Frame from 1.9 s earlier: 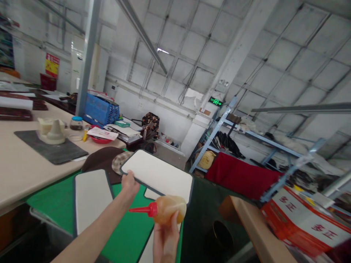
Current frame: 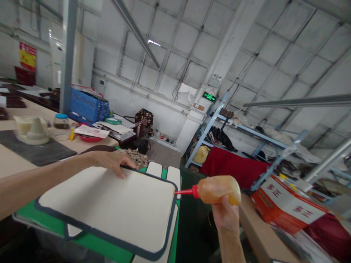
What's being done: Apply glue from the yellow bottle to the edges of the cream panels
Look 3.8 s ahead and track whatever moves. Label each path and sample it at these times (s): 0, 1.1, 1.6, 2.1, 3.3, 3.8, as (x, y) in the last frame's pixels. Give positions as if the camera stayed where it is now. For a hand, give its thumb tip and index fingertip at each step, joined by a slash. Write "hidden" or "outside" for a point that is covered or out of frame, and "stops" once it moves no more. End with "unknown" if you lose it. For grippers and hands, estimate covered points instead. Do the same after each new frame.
yellow glue bottle with red nozzle: (217, 190) (218, 206) (217, 207) (216, 206) (207, 200) (206, 200)
large cream panel with dark border: hidden (110, 198) (110, 194) (118, 190) (121, 202) (123, 204)
right hand: (224, 192)/(224, 180) (229, 212)/(221, 182) (227, 214)/(223, 189) (223, 213)/(230, 194) (211, 202)/(219, 197) (207, 202)/(216, 201)

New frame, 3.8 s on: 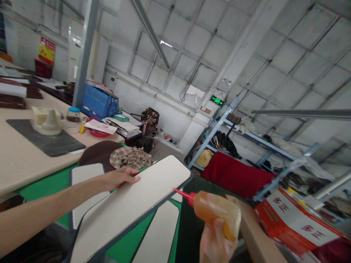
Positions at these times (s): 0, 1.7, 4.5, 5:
yellow glue bottle with red nozzle: (216, 211) (200, 215) (193, 215) (197, 190)
large cream panel with dark border: (131, 205) (136, 199) (144, 176) (142, 201)
left hand: (143, 180)/(147, 182) (145, 174)/(144, 176) (149, 163)/(141, 163) (154, 174)/(151, 173)
right hand: (218, 213)/(226, 213) (206, 220)/(214, 209) (192, 224)/(199, 209) (198, 192)/(207, 190)

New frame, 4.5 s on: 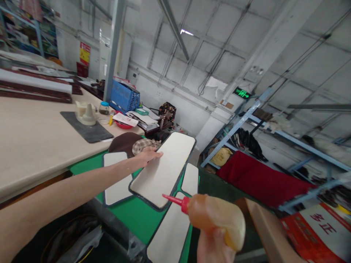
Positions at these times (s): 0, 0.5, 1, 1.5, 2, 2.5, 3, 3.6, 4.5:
yellow glue bottle with red nozzle: (214, 216) (219, 190) (223, 188) (221, 196) (201, 210) (301, 244) (289, 238) (289, 244) (267, 225)
large cream panel with dark border: (163, 169) (162, 192) (163, 194) (159, 195) (158, 191) (153, 194) (152, 198) stops
left hand: (168, 156)/(161, 156) (174, 167)/(170, 167) (174, 171)/(171, 170) (171, 172)/(168, 170) (171, 172)/(167, 169) (165, 176)/(166, 173) (164, 179)/(166, 176) (161, 177)/(164, 175) (163, 176)/(167, 173)
right hand: (214, 225)/(221, 211) (221, 193)/(230, 192) (227, 191)/(236, 192) (223, 202)/(232, 202) (214, 215)/(221, 208) (315, 252)/(320, 244) (300, 251)/(304, 230) outside/(302, 232) (271, 234)/(286, 228)

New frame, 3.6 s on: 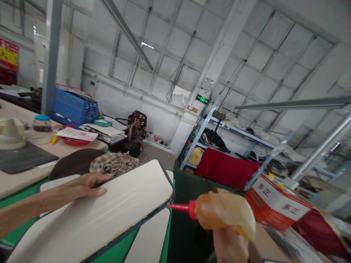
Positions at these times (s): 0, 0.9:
yellow glue bottle with red nozzle: (224, 213) (209, 203)
right hand: (234, 220)/(233, 199) (209, 209)/(221, 200)

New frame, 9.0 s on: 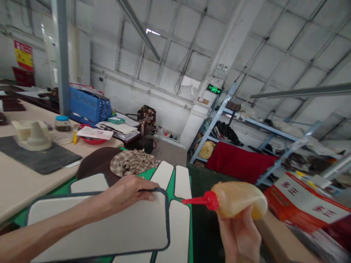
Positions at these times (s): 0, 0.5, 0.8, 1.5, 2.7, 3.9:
yellow glue bottle with red nozzle: (237, 199) outside outside (321, 254) (294, 224) (274, 233)
right hand: (249, 200)/(242, 188) outside/(301, 244) outside/(325, 260) (338, 257)/(323, 246) (322, 238)/(290, 202) (290, 241)/(269, 202)

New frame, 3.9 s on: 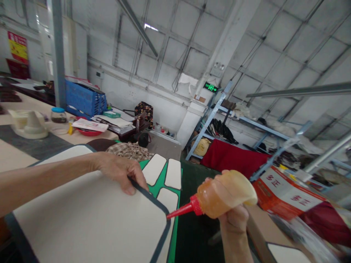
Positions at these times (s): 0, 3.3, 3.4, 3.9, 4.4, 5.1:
yellow glue bottle with red nozzle: (225, 194) (215, 200) (216, 199) (209, 194) (201, 192) (194, 194)
large cream panel with dark border: (88, 216) (91, 214) (90, 214) (92, 214) (93, 216) (95, 217)
left hand: (129, 201)/(153, 188) (129, 167)/(141, 161) (129, 166)/(141, 161) (128, 165)/(139, 160) (126, 164)/(136, 160) (129, 159)/(136, 158)
right hand: (231, 196)/(228, 175) (218, 207)/(222, 191) (219, 204)/(223, 193) (212, 199)/(221, 185) (205, 197)/(212, 185) (197, 199)/(202, 186)

